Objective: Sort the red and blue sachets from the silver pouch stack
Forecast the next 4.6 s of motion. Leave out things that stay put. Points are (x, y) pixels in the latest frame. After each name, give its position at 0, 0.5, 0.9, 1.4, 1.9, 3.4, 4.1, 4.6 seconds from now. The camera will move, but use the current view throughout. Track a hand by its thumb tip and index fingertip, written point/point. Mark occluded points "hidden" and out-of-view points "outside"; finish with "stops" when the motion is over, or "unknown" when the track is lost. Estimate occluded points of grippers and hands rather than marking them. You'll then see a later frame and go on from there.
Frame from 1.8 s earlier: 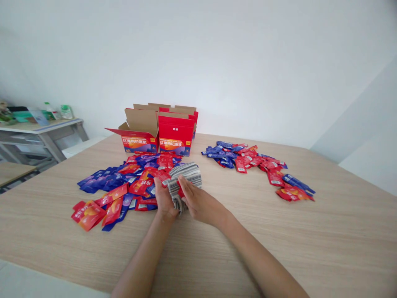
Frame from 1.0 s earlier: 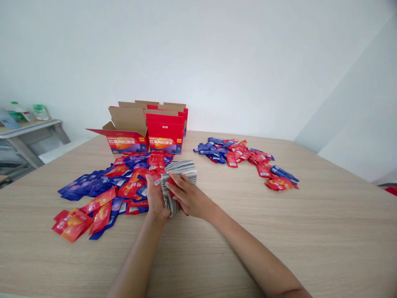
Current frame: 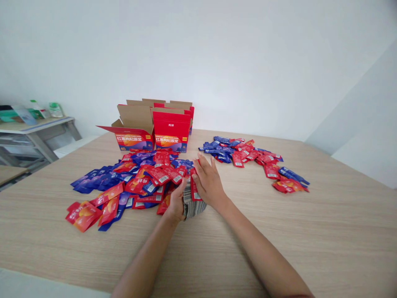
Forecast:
stack of silver pouches: (194, 199) (194, 187) (192, 182) (198, 196) (195, 199) (174, 175) (154, 171) (179, 177)
left hand: (185, 178)/(196, 173) (168, 176)/(187, 172) (161, 178)/(181, 168) (172, 178)/(197, 173) (170, 178)/(194, 172) (147, 172)/(170, 164) (134, 172)/(142, 161) (160, 173)/(172, 165)
right hand: (193, 176)/(190, 158) (175, 192)/(179, 169) (177, 191)/(179, 168) (186, 179)/(198, 162) (182, 182)/(193, 165) (176, 188)/(175, 172) (180, 188)/(178, 175) unknown

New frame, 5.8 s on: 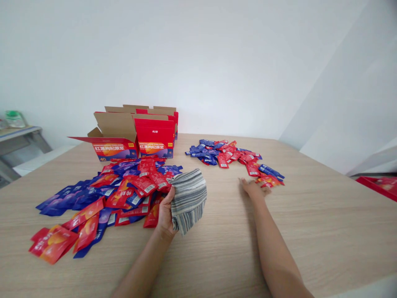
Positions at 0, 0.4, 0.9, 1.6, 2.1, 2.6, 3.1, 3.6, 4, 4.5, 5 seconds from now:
stack of silver pouches: (189, 199) (190, 202) (192, 210) (266, 198) (281, 211) stops
red sachet with orange print: (153, 214) (153, 214) (153, 214) (153, 214) (154, 218) (164, 240) (165, 248) (169, 242) (172, 239) (200, 227) (200, 224)
red sachet with barcode: (167, 202) (167, 202) (167, 202) (167, 202) (172, 210) (192, 237) (194, 241) (202, 240) (188, 232) (216, 226) (216, 223)
bunch of red and orange sachets: (53, 243) (53, 243) (53, 243) (53, 243) (53, 243) (53, 243) (53, 243) (53, 243) (53, 243) (55, 244) (70, 253)
left hand: (175, 188)/(187, 184) (180, 189)/(190, 182) (184, 188)/(197, 183) (188, 225)/(187, 208) (180, 235)/(171, 213) (205, 275)/(190, 240) (183, 273)/(173, 243) unknown
right hand: (244, 179)/(255, 181) (223, 168)/(221, 172) (200, 194)/(194, 185) (271, 185)/(281, 186) (216, 192)/(222, 186) (220, 194)/(223, 190) (181, 255)/(176, 235) (191, 268)/(183, 251) (186, 257)/(177, 241) (210, 247)/(205, 230) (210, 242)/(205, 225)

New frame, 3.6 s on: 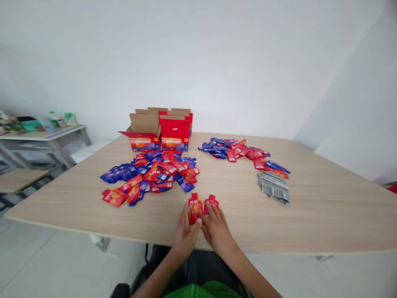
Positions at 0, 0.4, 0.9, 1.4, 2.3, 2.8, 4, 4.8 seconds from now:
red sachet with orange print: (188, 205) (189, 205) (210, 201) (211, 197) (185, 211) (183, 210) (170, 208) (182, 211)
red sachet with barcode: (212, 206) (201, 202) (223, 201) (223, 198) (196, 209) (191, 211) (179, 209) (191, 217)
bunch of red and orange sachets: (115, 196) (115, 196) (116, 198) (125, 204) (172, 209) (166, 207) (156, 210) (166, 210)
right hand: (203, 225)/(197, 214) (199, 220)/(192, 210) (218, 216)/(214, 206) (217, 212)/(214, 202) (192, 228)/(187, 216) (189, 222)/(188, 207) (173, 235)/(169, 213) (203, 186)/(197, 179)

